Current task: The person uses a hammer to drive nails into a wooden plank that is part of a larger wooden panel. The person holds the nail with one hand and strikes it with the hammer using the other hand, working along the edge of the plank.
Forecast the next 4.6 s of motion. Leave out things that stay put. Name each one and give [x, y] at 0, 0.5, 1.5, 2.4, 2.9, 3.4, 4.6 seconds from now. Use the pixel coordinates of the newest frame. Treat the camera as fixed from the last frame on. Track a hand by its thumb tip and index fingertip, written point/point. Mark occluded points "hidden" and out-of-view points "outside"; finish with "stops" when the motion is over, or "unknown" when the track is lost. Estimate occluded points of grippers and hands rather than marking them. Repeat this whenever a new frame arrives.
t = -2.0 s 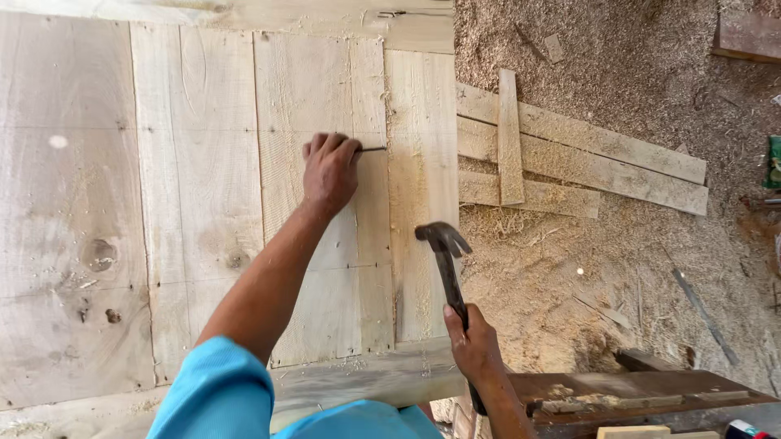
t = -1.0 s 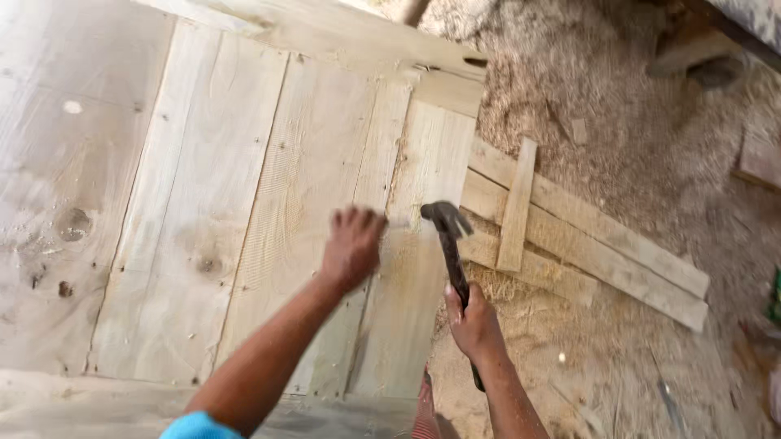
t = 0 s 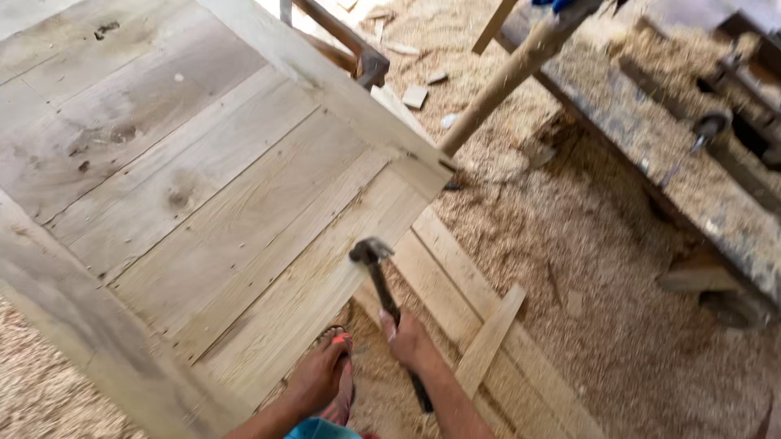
dark claw hammer: [384, 296] [501, 260] [405, 71] [370, 98] [349, 90] [328, 118] [297, 70]
long steel nail: hidden hidden [408, 153] [358, 193] [329, 178] [329, 178] [298, 137]
left hand: [344, 360]/[345, 352] [436, 263]/[435, 258] [413, 158]/[406, 161] [366, 196]/[361, 200] [339, 182]/[333, 183] [338, 183]/[333, 183] [307, 142]/[301, 143]
right hand: [384, 312]/[391, 325] [493, 241]/[501, 249] [421, 72]/[424, 72] [383, 92]/[381, 84] [370, 78]/[369, 75] [346, 114]/[349, 106] [312, 66]/[314, 62]

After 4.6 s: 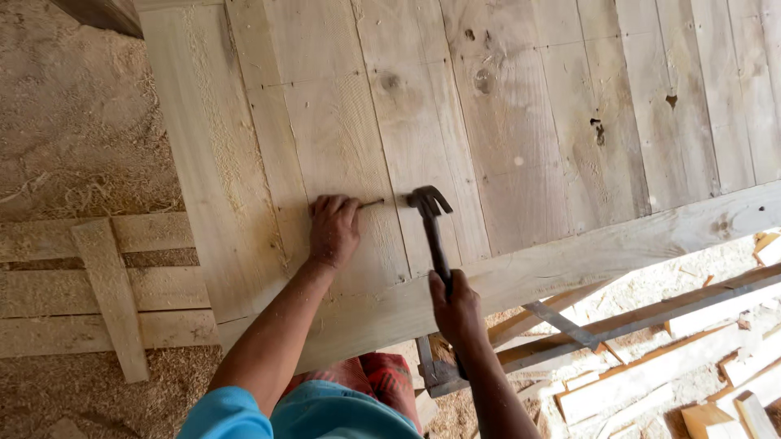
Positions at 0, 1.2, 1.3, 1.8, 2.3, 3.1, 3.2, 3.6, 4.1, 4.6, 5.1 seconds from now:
dark claw hammer: [437, 252] [478, 274] [480, 283] [497, 266] [525, 227] [608, 208] [593, 213] [597, 248] [625, 244] [625, 211] [639, 230]
long steel nail: [367, 204] [416, 226] [423, 197] [455, 169] [457, 171] [477, 168] [478, 169] [528, 207] [549, 154] [551, 172] [562, 152]
left hand: [357, 210]/[358, 201] [404, 223]/[406, 215] [414, 203]/[413, 196] [445, 172]/[447, 167] [451, 183]/[452, 178] [468, 174]/[469, 167] [467, 178]/[469, 170] [516, 204]/[515, 198] [534, 162]/[540, 154] [542, 168]/[542, 161] [553, 160]/[554, 154]
right hand: [429, 269]/[439, 278] [470, 292]/[473, 306] [469, 298]/[472, 312] [489, 291]/[487, 309] [515, 247]/[516, 264] [591, 257]/[590, 254] [564, 244]/[564, 239] [595, 265]/[597, 275] [630, 265]/[627, 276] [624, 225]/[628, 237] [641, 251]/[646, 261]

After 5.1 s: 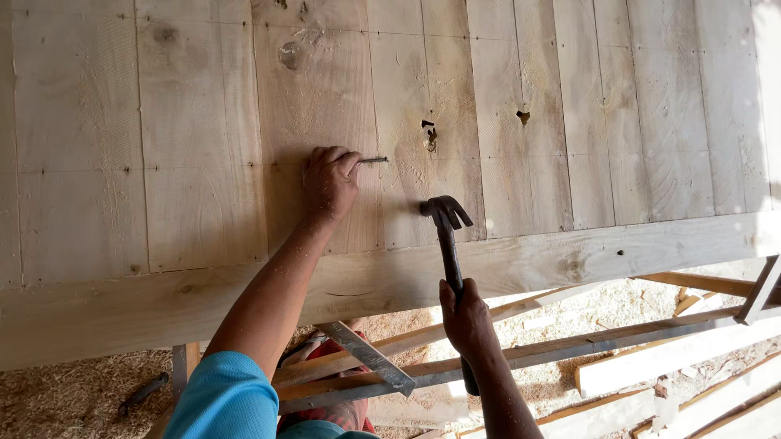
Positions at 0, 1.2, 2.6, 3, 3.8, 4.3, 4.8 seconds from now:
dark claw hammer: [450, 262] [528, 266] [591, 204] [558, 199] [631, 244] [612, 190] [641, 217]
long steel nail: [370, 160] [467, 156] [481, 156] [482, 155] [564, 153] [556, 158] [570, 155]
left hand: [359, 168]/[360, 161] [455, 157]/[455, 150] [469, 157]/[469, 150] [462, 161]/[470, 148] [557, 157]/[557, 153] [548, 160]/[549, 156] [554, 162]/[560, 151]
right hand: [446, 287]/[457, 301] [523, 282]/[526, 297] [586, 237]/[580, 255] [551, 214]/[550, 231] [638, 261]/[639, 271] [616, 213]/[619, 223] [640, 232]/[637, 250]

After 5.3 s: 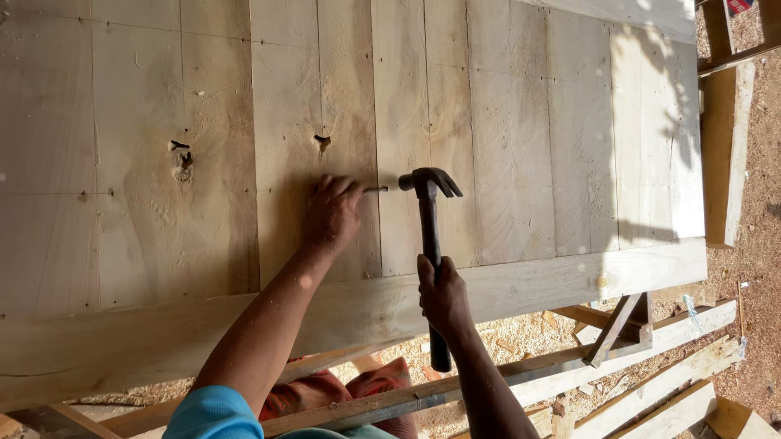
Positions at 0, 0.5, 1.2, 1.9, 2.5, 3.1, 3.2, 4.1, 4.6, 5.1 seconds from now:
dark claw hammer: [430, 235] [507, 294] [564, 243] [553, 283] [567, 260] [607, 273] [632, 259] [623, 274] [627, 232] [654, 288]
long steel nail: [372, 189] [433, 209] [465, 194] [482, 198] [506, 228] [549, 193] [552, 191] [567, 194] [565, 198] [617, 202]
left hand: [353, 202]/[361, 191] [424, 217]/[425, 213] [453, 200]/[455, 194] [472, 200]/[474, 194] [489, 236]/[496, 229] [541, 198]/[542, 193] [540, 197]/[543, 193] [562, 183]/[562, 180] [556, 199]/[557, 196] [608, 210]/[610, 205]
right hand: [421, 265]/[427, 282] [505, 316]/[505, 329] [543, 263]/[541, 267] [553, 301]/[551, 314] [568, 287]/[567, 299] [613, 296]/[606, 302] [636, 287]/[628, 292] [622, 278]/[620, 290] [627, 252]/[625, 255] [657, 306]/[655, 317]

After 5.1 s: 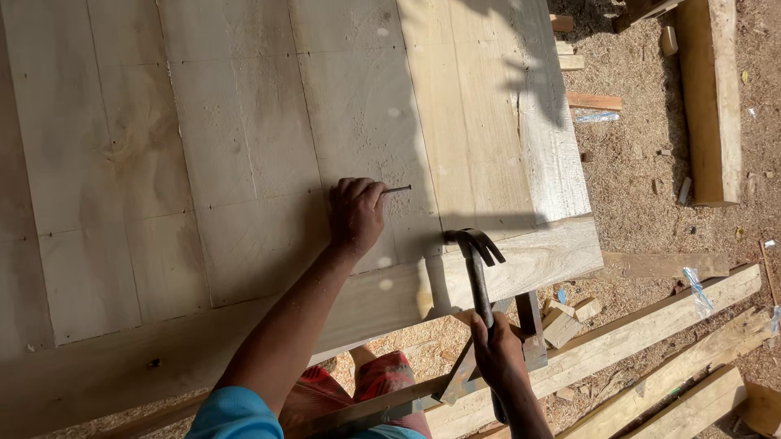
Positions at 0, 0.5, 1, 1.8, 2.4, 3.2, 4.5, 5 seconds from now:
dark claw hammer: [478, 293] [506, 227] [503, 252] [489, 205] [544, 266] [582, 219] [575, 305] [580, 303]
long steel nail: [393, 190] [409, 170] [433, 201] [433, 168] [510, 154] [515, 153] [538, 257] [510, 229]
left hand: [384, 202]/[383, 196] [398, 178]/[400, 170] [421, 197]/[422, 192] [421, 176]/[422, 170] [497, 160]/[498, 156] [507, 156]/[508, 151] [529, 254]/[532, 251] [493, 236]/[497, 231]
right hand: [474, 318]/[483, 331] [501, 266]/[504, 265] [501, 272]/[505, 292] [485, 228]/[489, 241] [541, 283]/[538, 301] [574, 236]/[565, 252] [572, 324]/[568, 339] [578, 333]/[571, 345]

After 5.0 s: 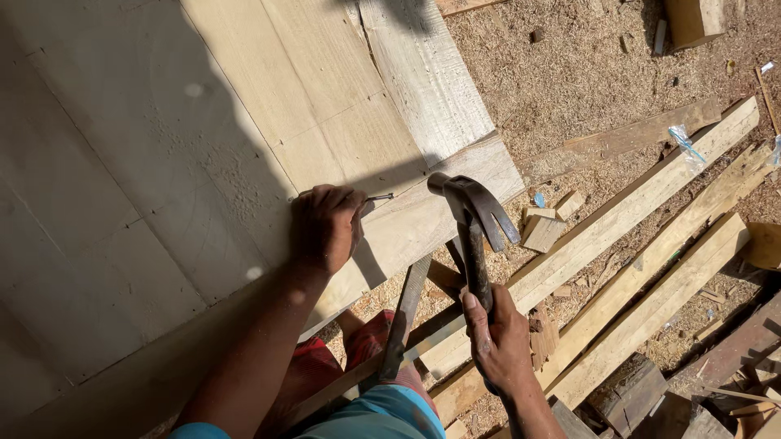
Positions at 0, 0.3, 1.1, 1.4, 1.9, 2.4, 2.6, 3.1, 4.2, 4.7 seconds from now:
dark claw hammer: [475, 260] [453, 271] [426, 280] [377, 283] [406, 280] [372, 310] [395, 275] [376, 307] [303, 342] [266, 369]
long steel nail: [376, 198] [375, 196] [313, 234] [312, 239] [287, 243] [292, 250] [302, 263] [182, 316] [194, 351] [157, 331]
left hand: [359, 211]/[360, 204] [358, 206]/[361, 200] [304, 245]/[301, 239] [304, 250]/[301, 246] [278, 259]/[276, 254] [282, 269]/[281, 263] [294, 280]/[291, 272] [170, 329]/[163, 323] [183, 361]/[178, 357] [149, 343]/[142, 339]
right hand: [471, 299]/[475, 308] [437, 283]/[450, 279] [429, 321]/[439, 326] [379, 320]/[397, 321] [404, 314]/[415, 318] [354, 342]/[376, 334] [387, 317]/[400, 324] [383, 342]/[398, 346] [308, 382]/[328, 381] [275, 428]/[293, 404]

